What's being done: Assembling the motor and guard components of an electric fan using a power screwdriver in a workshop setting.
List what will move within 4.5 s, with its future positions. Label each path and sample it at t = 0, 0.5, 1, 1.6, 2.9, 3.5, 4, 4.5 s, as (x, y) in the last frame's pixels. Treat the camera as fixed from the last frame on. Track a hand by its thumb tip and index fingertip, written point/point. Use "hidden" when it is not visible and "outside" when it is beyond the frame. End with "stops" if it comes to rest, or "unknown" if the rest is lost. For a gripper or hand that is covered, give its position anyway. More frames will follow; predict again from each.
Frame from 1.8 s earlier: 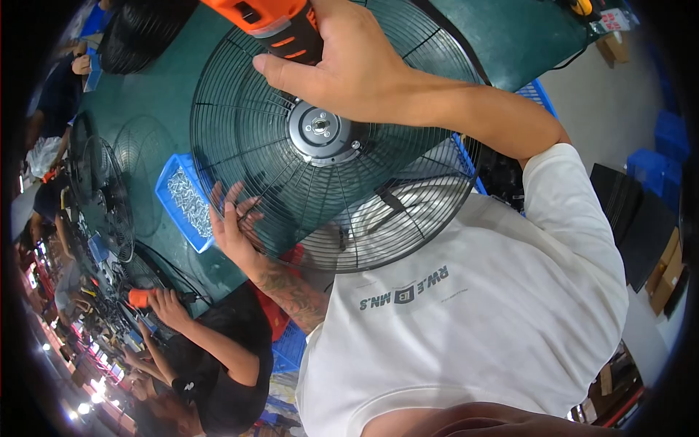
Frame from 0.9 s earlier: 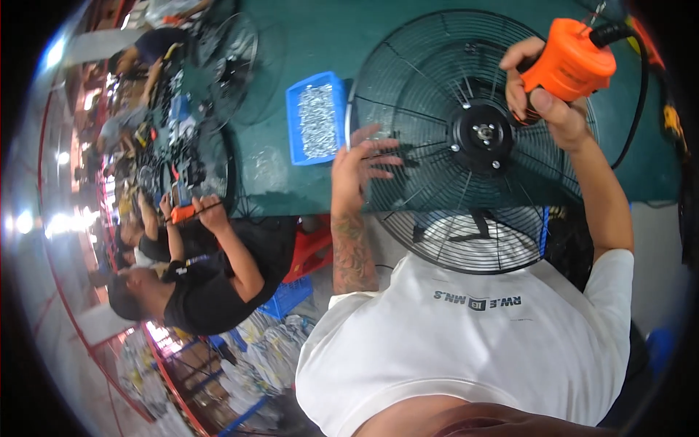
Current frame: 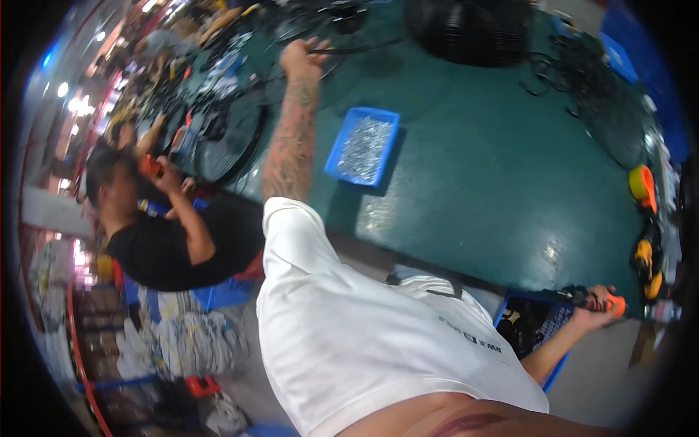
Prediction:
orange and black power screwdriver: (591, 300) (584, 295) (591, 266) (584, 203) stops
black wire fan guard with attached motor: (341, 19) (305, 57) (311, 50) stops
black fan motor with handle: hidden hidden hidden hidden hidden hidden (523, 336) (498, 273)
left hand: (305, 44)/(306, 41) (310, 61)/(312, 59) (319, 52)/(320, 55) (373, 70)/(364, 53) (526, 288)/(554, 272) (533, 297)/(557, 284) (539, 307)/(560, 288) (486, 304)/(500, 240)
right hand: (617, 301)/(613, 289) (610, 294)/(603, 281) (612, 274)/(600, 264) (594, 215)/(579, 209) (513, 314)/(510, 317) (528, 315)/(531, 313) (535, 343)/(539, 341) (546, 239)/(537, 243)

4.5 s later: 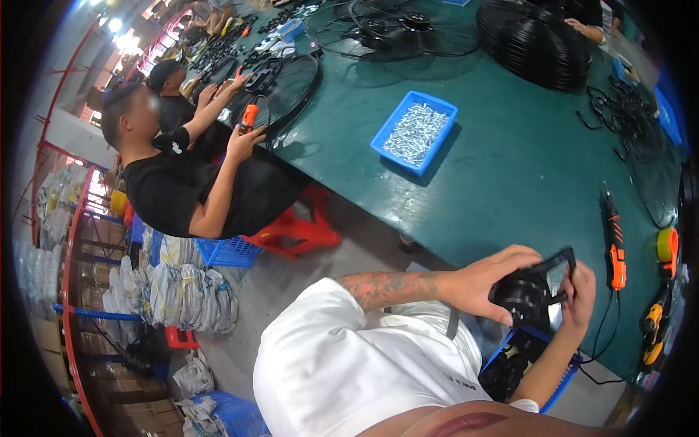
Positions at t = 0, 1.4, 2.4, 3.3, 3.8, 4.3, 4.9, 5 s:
black fan motor with handle: (524, 295) (509, 247) (507, 246) (509, 235) (498, 239) (512, 231) (524, 229) (524, 229)
black wire fan guard: (653, 164) (653, 164) (653, 164) (653, 164) (653, 171) (663, 112) (564, 224) (557, 228)
left hand: (507, 324)/(537, 258) (488, 282)/(490, 215) (486, 281)/(485, 218) (497, 277)/(491, 210) (487, 277)/(482, 212) (497, 270)/(487, 203) (458, 161)/(490, 163) (454, 166)/(484, 166)
right hand: (576, 272)/(567, 274) (493, 270)/(525, 222) (489, 271)/(525, 224) (631, 185)/(641, 181) (646, 153)/(654, 162) unknown

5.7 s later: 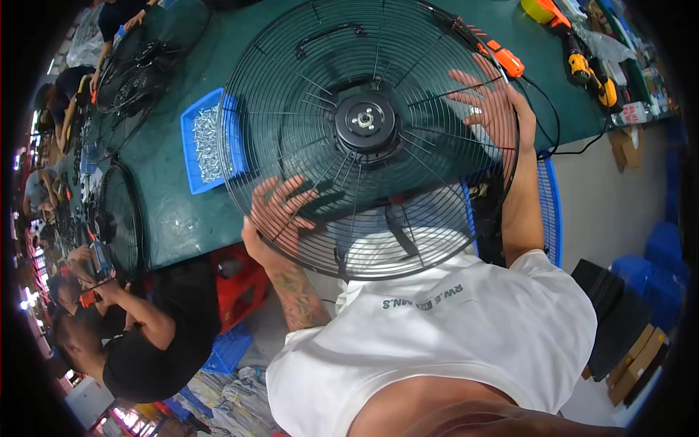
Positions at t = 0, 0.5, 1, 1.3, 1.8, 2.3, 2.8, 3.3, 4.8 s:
orange and black power screwdriver: (488, 47) (488, 47) (488, 47) (488, 47) (488, 47) (488, 47) (488, 47) (487, 27) (613, 142)
left hand: (244, 215)/(276, 177) (263, 219)/(286, 185) (251, 206)/(281, 179) (242, 205)/(277, 177) (243, 205)/(278, 177) (225, 213)/(270, 180) (216, 159)/(201, 148) (232, 148)/(222, 139) (182, 132)/(195, 136)
right hand: (511, 82)/(474, 57) (491, 79)/(457, 61) (495, 94)/(463, 70) (495, 97)/(467, 74) (502, 93)/(469, 77) (516, 59)/(491, 55) (499, 25)/(481, 40) (476, 8)/(451, 19) (629, 140)/(613, 101)

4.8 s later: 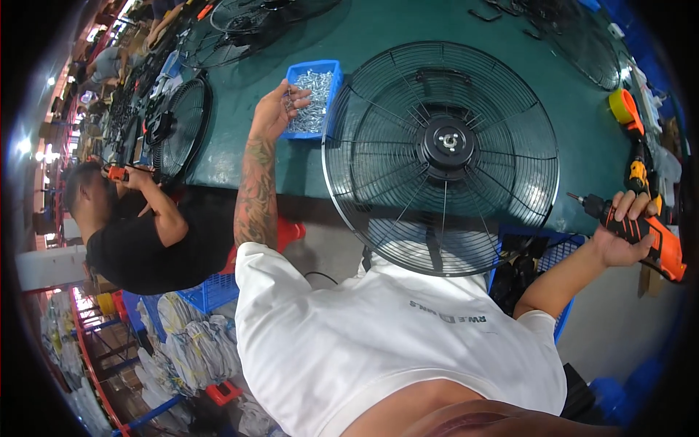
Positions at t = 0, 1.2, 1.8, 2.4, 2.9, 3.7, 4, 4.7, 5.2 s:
orange and black power screwdriver: (630, 227) (618, 192) (615, 218) (598, 230) (597, 174) (495, 75) (493, 77) (470, 63) (496, 55)
black wire fan guard: (444, 151) (444, 151) (444, 151) (444, 151) (444, 151) (427, 166) (433, 162) (443, 152) (442, 150)
small silver screw: hidden (437, 134) (456, 161) (473, 190) (487, 146) (509, 96) (492, 103) hidden hidden
left hand: (284, 80)/(294, 90) (431, 109)/(443, 128) (476, 186)/(468, 191) (469, 198)/(473, 187) (399, 146)/(394, 113) (320, 153)/(320, 136) (323, 156)/(324, 137) (333, 151)/(334, 135) (307, 145)/(313, 133)
right hand: (650, 242)/(648, 205) (669, 233)/(647, 131) (658, 276)/(666, 173) (641, 300)/(652, 191) (649, 184)/(626, 111) (510, 48)/(504, 30) (480, 52)/(486, 43) (486, 77)/(467, 55) (538, 73)/(497, 31)

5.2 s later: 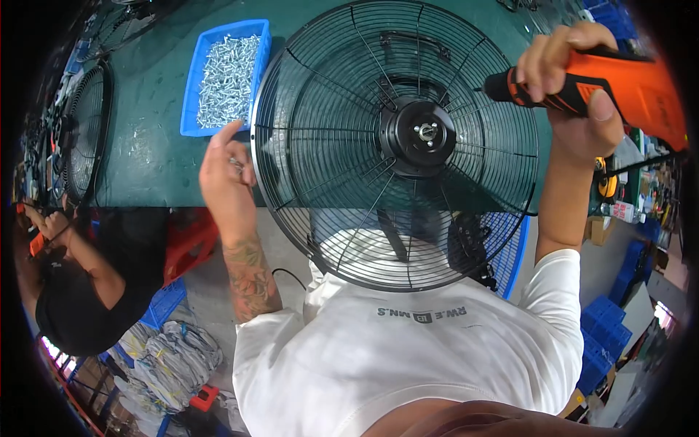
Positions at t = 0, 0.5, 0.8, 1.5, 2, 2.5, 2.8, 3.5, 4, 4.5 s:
orange and black power screwdriver: (584, 87) (606, 217) (591, 269) (559, 277) (535, 115) (453, 58) (440, 66) (440, 68) (583, 106) (599, 243)
small silver screw: (235, 164) (255, 137) (393, 152) (421, 190) (406, 119) (395, 106) (393, 107) stops
small silver screw: hidden hidden hidden hidden hidden hidden hidden hidden (231, 198) (423, 146)
left hand: (231, 143)/(237, 123) (228, 151)/(270, 129) (413, 180)/(427, 183) (421, 219)/(418, 205) (294, 149)/(260, 115) (275, 156)/(267, 131) (269, 158)/(264, 132) (267, 158)/(269, 136) (210, 177)/(238, 140) (419, 149)/(433, 184)
right hand: (610, 123)/(569, 38) (644, 293)/(668, 223) (615, 338)/(646, 280) (593, 359)/(624, 295) (631, 120)/(578, 29) (460, 6)/outside (455, 21)/outside (442, 21)/(417, 6) unknown

